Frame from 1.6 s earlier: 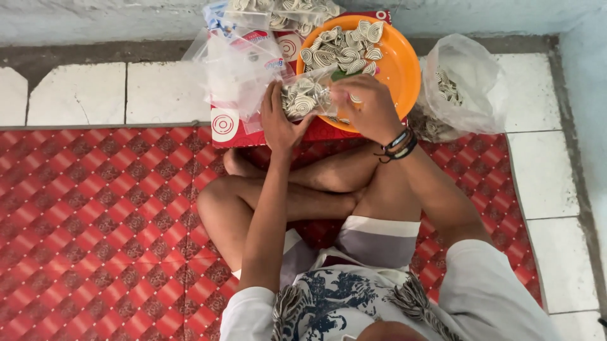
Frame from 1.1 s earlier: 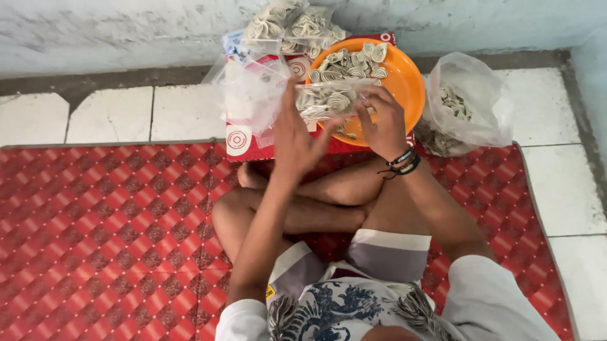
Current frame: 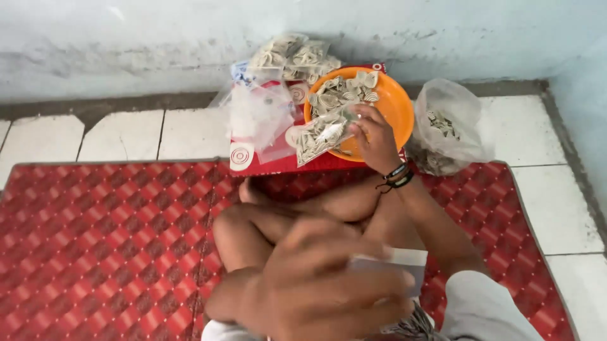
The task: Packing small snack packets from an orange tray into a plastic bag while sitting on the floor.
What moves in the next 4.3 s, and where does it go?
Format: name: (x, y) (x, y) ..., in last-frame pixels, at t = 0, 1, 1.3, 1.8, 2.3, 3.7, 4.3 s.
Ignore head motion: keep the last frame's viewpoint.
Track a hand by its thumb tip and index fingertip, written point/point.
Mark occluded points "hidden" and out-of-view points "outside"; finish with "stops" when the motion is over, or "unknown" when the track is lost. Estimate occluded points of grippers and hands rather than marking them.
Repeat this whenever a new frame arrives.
clear packet filled with spiral crackers: (321, 135) (316, 152) (316, 162) (317, 150) (321, 151) (319, 178) (328, 167)
left hand: (397, 309)/(408, 305) (335, 152)/(315, 108) (321, 161)/(323, 140) (328, 160)/(319, 140) (332, 157)/(325, 139) (330, 151)/(320, 148) (322, 151)/(316, 149)
right hand: (350, 126)/(353, 129) (339, 130)/(337, 134) (330, 138)/(332, 136) (329, 155)/(326, 130) (329, 157)/(323, 133) (334, 155)/(338, 141) (339, 147)/(342, 132)

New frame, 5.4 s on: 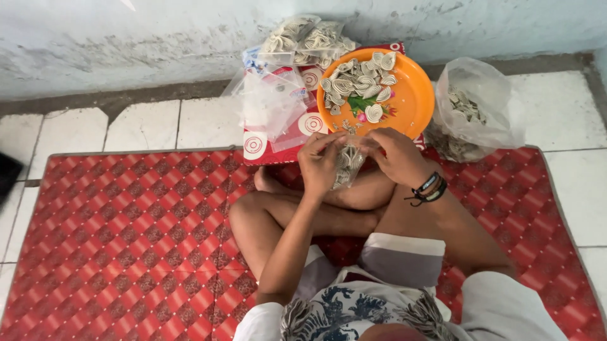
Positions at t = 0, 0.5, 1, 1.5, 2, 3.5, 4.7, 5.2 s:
clear packet filled with spiral crackers: (347, 164) (351, 165) (347, 182) (340, 181) (338, 183) (358, 193) (359, 196) (337, 197)
left hand: (345, 139)/(345, 134) (345, 145)/(341, 142) (355, 157)/(353, 154) (352, 159)/(348, 153) (346, 154)/(347, 150) (350, 183)/(339, 177) (350, 184)/(338, 173) (334, 172)/(315, 161)
right hand: (363, 150)/(368, 140) (368, 146)/(370, 146) (354, 162)/(365, 164) (352, 164)/(355, 165) (359, 174)/(360, 175) (354, 176)/(356, 177) (364, 179)/(366, 184) (353, 181)/(355, 182)

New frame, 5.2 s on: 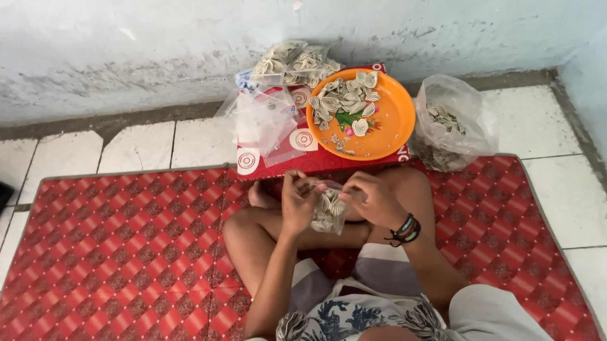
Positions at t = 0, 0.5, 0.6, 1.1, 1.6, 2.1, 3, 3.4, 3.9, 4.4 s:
clear packet filled with spiral crackers: (328, 209) (326, 218) (326, 218) (332, 222) (331, 217) (338, 210) (324, 156) (306, 65) (302, 41) (301, 38)
left hand: (324, 187)/(305, 177) (333, 189)/(319, 190) (334, 190)/(319, 191) (345, 227)/(331, 197) (346, 222)/(331, 198) (353, 216)/(338, 192) (315, 162)/(300, 148) (316, 199)/(316, 196) (317, 201)/(317, 192) (318, 200)/(316, 191)
right hand: (342, 193)/(344, 194) (333, 193)/(335, 193) (332, 194)/(334, 196) (326, 193)/(330, 197) (336, 191)/(333, 189) (359, 191)/(354, 184) (336, 179)/(340, 152) (334, 82)/(330, 61) (311, 40)/(314, 38) (316, 42)/(314, 27)

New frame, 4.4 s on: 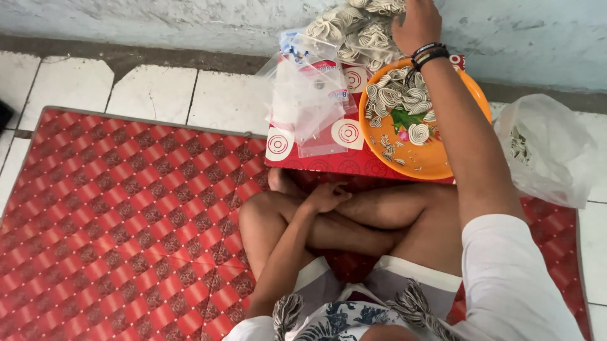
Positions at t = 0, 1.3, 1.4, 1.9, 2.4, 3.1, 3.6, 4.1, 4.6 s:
small clear zip bag: (321, 134) (319, 147) (320, 145) (319, 151) (317, 153) (331, 155) (328, 152) (338, 153) (324, 155)
left hand: (347, 197)/(345, 184) (343, 187)/(338, 182) (340, 187)/(338, 182) (315, 174)/(335, 173) (309, 167)/(324, 172) (313, 170)/(319, 189) (312, 171)/(323, 179) (321, 175)/(323, 182) (307, 169)/(309, 176)
right hand: (398, 16)/outside (326, 158)/(325, 153) (322, 163)/(326, 154) (321, 153)/(323, 151) (319, 151)/(319, 150) (308, 151)/(308, 153) (331, 156)/(331, 155) (395, 128)/(393, 130) (319, 177)/(321, 161)

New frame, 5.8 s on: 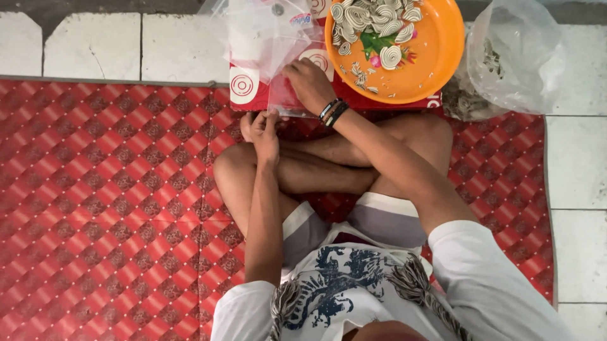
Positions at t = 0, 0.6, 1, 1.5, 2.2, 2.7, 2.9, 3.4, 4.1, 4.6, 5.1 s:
small clear zip bag: (289, 92) (291, 94) (298, 93) (302, 95) (295, 102) (296, 107) (302, 104) (317, 103) (301, 95) (340, 88) (347, 81)
left hand: (273, 113)/(278, 113) (299, 118)/(303, 118) (307, 122)/(309, 118) (310, 124)/(311, 119) (314, 127)/(313, 126) (298, 137)/(306, 129) (307, 121)/(310, 129) (313, 142)/(319, 138) (275, 115)/(235, 111) (354, 113)/(338, 43) (356, 103)/(362, 41)
right hand: (289, 78)/(288, 76) (302, 93)/(301, 89) (326, 78)/(326, 72) (331, 80)/(326, 72) (300, 111)/(298, 102) (363, 73)/(364, 56) (344, 79)/(342, 65) (321, 82)/(324, 55) (331, 75)/(335, 49) (353, 72)/(351, 69) (356, 81)/(357, 77)

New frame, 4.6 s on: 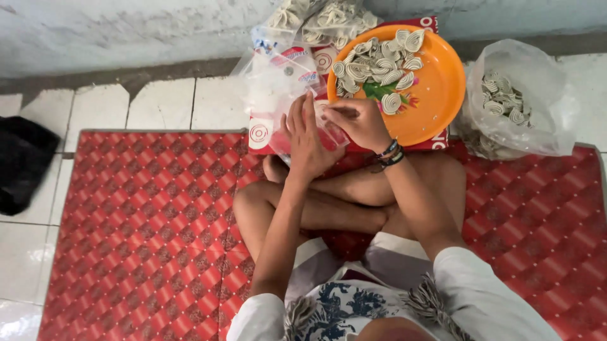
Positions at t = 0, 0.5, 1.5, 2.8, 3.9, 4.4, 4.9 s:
small clear zip bag: (321, 128) (328, 121) (315, 115) (308, 113) (305, 114) (308, 115) (301, 116)
round spiral cracker: (391, 103) hidden hidden hidden (348, 108) (323, 104) (301, 120)
left hand: (342, 146)/(310, 93) (341, 137)/(327, 88) (319, 137)/(293, 94) (310, 132)/(282, 99) (310, 133)/(281, 101) (311, 135)/(285, 100) (302, 134)/(276, 105)
right hand: (327, 114)/(328, 111) (340, 118)/(339, 115) (343, 118)/(342, 102) (330, 127)/(328, 104) (349, 96)/(358, 78) (335, 99)/(340, 87) (336, 102)/(335, 99)

